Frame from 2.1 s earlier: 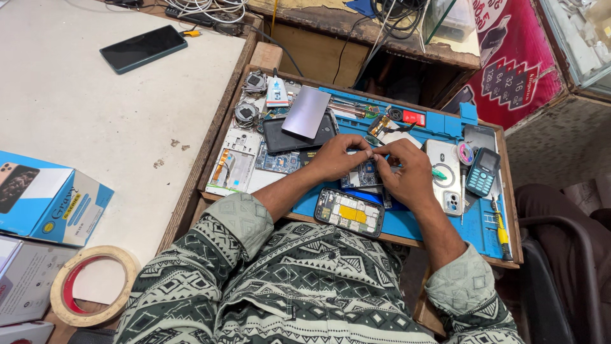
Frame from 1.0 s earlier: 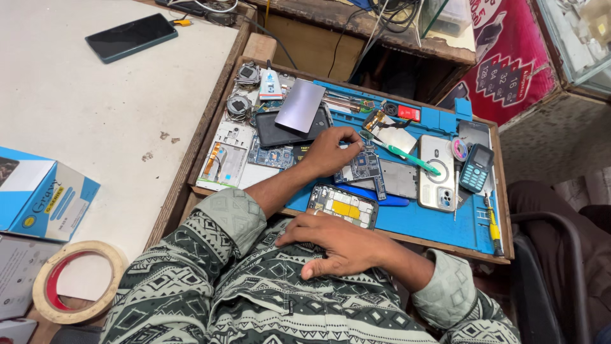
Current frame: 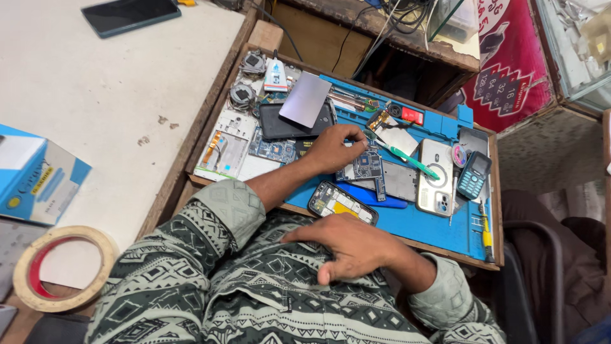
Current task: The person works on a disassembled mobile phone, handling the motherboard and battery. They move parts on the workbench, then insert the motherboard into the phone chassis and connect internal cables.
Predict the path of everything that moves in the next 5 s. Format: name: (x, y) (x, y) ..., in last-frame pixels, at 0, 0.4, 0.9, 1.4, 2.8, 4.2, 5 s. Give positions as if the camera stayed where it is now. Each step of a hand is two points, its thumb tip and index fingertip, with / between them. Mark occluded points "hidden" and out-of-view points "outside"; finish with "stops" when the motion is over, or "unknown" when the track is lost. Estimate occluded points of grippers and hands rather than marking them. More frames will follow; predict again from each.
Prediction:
blue phone motherboard: (364, 165) (364, 166) (362, 169) (361, 167) (355, 157) (347, 188) (355, 156)
left hand: (365, 145)/(362, 143) (365, 145)/(362, 144) (365, 148)/(362, 146) (362, 146)/(359, 144) (348, 139)/(347, 142) (349, 169)/(348, 171) (346, 139)/(345, 139)
right hand: (320, 283)/(287, 239) (316, 286)/(285, 224) (300, 231)/(290, 220) (302, 239)/(295, 234) (410, 152)/(422, 147) (412, 135)/(418, 137) (374, 151)/(379, 147)

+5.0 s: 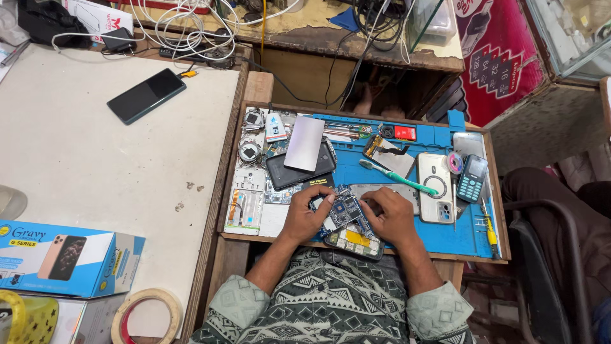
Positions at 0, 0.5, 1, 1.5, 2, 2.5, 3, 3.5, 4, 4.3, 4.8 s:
blue phone motherboard: (344, 209) (350, 218) (341, 219) (345, 211) (355, 216) (362, 222) (349, 217) (345, 209) (343, 201) stops
left hand: (332, 198)/(333, 195) (338, 203)/(338, 201) (334, 201)/(334, 201) (331, 198)/(331, 197) (347, 205)/(347, 202) (356, 213)/(358, 205) (341, 207)/(343, 201) (341, 198)/(342, 194) (333, 188)/(333, 184) stops
right hand: (361, 201)/(364, 198) (363, 204)/(368, 201) (373, 213)/(383, 208) (369, 218)/(375, 202) (369, 218)/(376, 203) (370, 218)/(372, 208) (359, 212)/(361, 201) (357, 210)/(358, 195) (352, 218)/(360, 195) stops

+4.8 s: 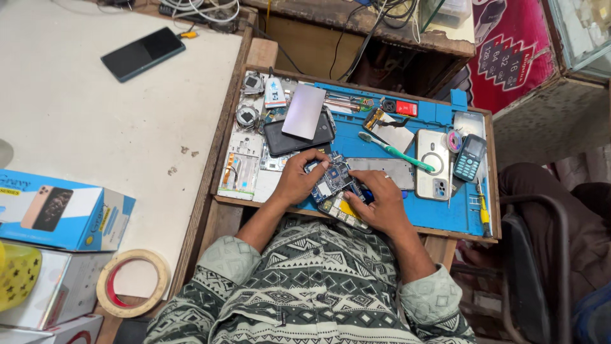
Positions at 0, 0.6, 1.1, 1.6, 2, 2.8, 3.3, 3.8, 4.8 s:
blue phone motherboard: (333, 179) (340, 178) (340, 179) (330, 177) (326, 158) (323, 152) (317, 155) (331, 168) (330, 160)
black phone chassis with yellow tape: (345, 209) (345, 209) (345, 209) (345, 209) (344, 207) (349, 192) (370, 167) (439, 147) (372, 162)
left hand: (327, 166)/(327, 163) (334, 166)/(333, 163) (328, 166)/(328, 164) (323, 163)/(323, 165) (309, 144)/(311, 142) (305, 136)/(308, 136) (300, 141)/(303, 141) (319, 154)/(320, 155) (315, 154)/(317, 155)
right hand: (347, 195)/(351, 174) (347, 194)/(355, 172) (357, 199)/(363, 173) (358, 206)/(365, 177) (350, 219)/(365, 169) (352, 208)/(365, 170) (363, 185)/(386, 153) (420, 154)/(453, 147) (365, 179)/(386, 148)

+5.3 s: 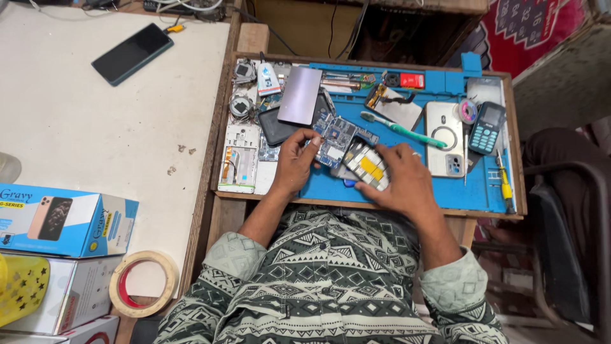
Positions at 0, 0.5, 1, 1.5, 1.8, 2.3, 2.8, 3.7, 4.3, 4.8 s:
blue phone motherboard: (336, 139) (322, 144) (329, 145) (328, 144) (328, 146) (325, 148) (323, 144) (331, 141) (340, 143) (340, 144)
black phone chassis with yellow tape: (368, 166) (370, 170) (376, 171) (384, 147) (402, 139) stops
grey metal phone panel: hidden (346, 185) (356, 181) (377, 154) (379, 129) (366, 131) stops
blue phone back cover: (352, 182) (352, 182) (352, 182) (352, 182) (352, 182) (372, 170) (370, 176) stops
left hand: (318, 140)/(322, 139) (304, 142)/(307, 142) (311, 140)/(313, 139) (307, 142)/(312, 140) (306, 144)/(311, 142) (304, 145)/(308, 144) (302, 142)/(306, 142) (309, 141)/(314, 141) (327, 154)/(330, 137) (327, 153)/(324, 129)
right hand: (359, 187)/(377, 147) (367, 189)/(377, 155) (366, 196)/(377, 151) (375, 169)/(403, 134) (390, 159)/(420, 128) (370, 186)/(379, 155) (367, 199)/(372, 161) (362, 147)/(362, 141) (390, 150)/(382, 145) (375, 152)/(379, 144)

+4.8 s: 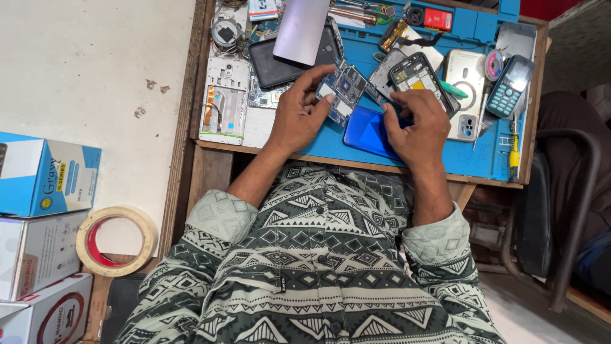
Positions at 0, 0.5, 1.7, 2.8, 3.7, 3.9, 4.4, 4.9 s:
blue phone motherboard: (345, 90) (339, 85) (340, 77) stops
black phone chassis with yellow tape: (420, 85) (428, 92) (347, 116) (358, 125) (378, 122) (379, 110) (362, 117) (360, 123)
left hand: (331, 100)/(330, 68) (342, 109)/(343, 79) (340, 116)/(339, 70) (343, 138)/(346, 86) (346, 130)/(347, 81) (348, 124)/(351, 71) (352, 137)/(355, 84) (349, 143)/(353, 89)
right hand: (387, 104)/(394, 95) (405, 120)/(449, 86) (346, 146)/(357, 105) (377, 115)/(379, 99) (376, 118)/(376, 108) (375, 112)/(378, 99) (368, 116)/(369, 105) (376, 101)/(377, 88)

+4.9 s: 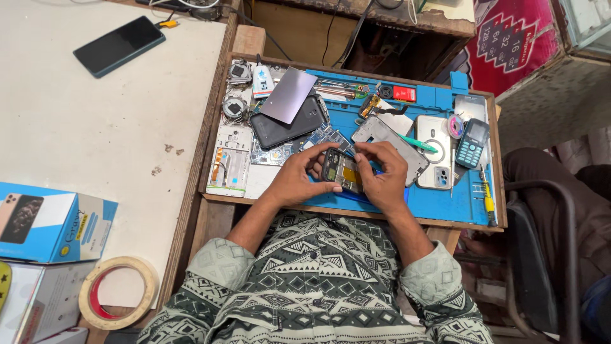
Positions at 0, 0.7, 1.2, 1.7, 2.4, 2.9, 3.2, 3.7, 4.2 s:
black phone chassis with yellow tape: (345, 173) (334, 164) (332, 163) (335, 163) (334, 162) (331, 169) (331, 168) (332, 171) (343, 173)
right hand: (358, 155)/(358, 144) (344, 155)/(344, 149) (341, 156)/(341, 150) (339, 172)/(336, 167) (338, 169)/(337, 163) (341, 157)/(341, 152) (339, 167)/(338, 162) (341, 160)/(343, 156) (366, 155)/(364, 141)

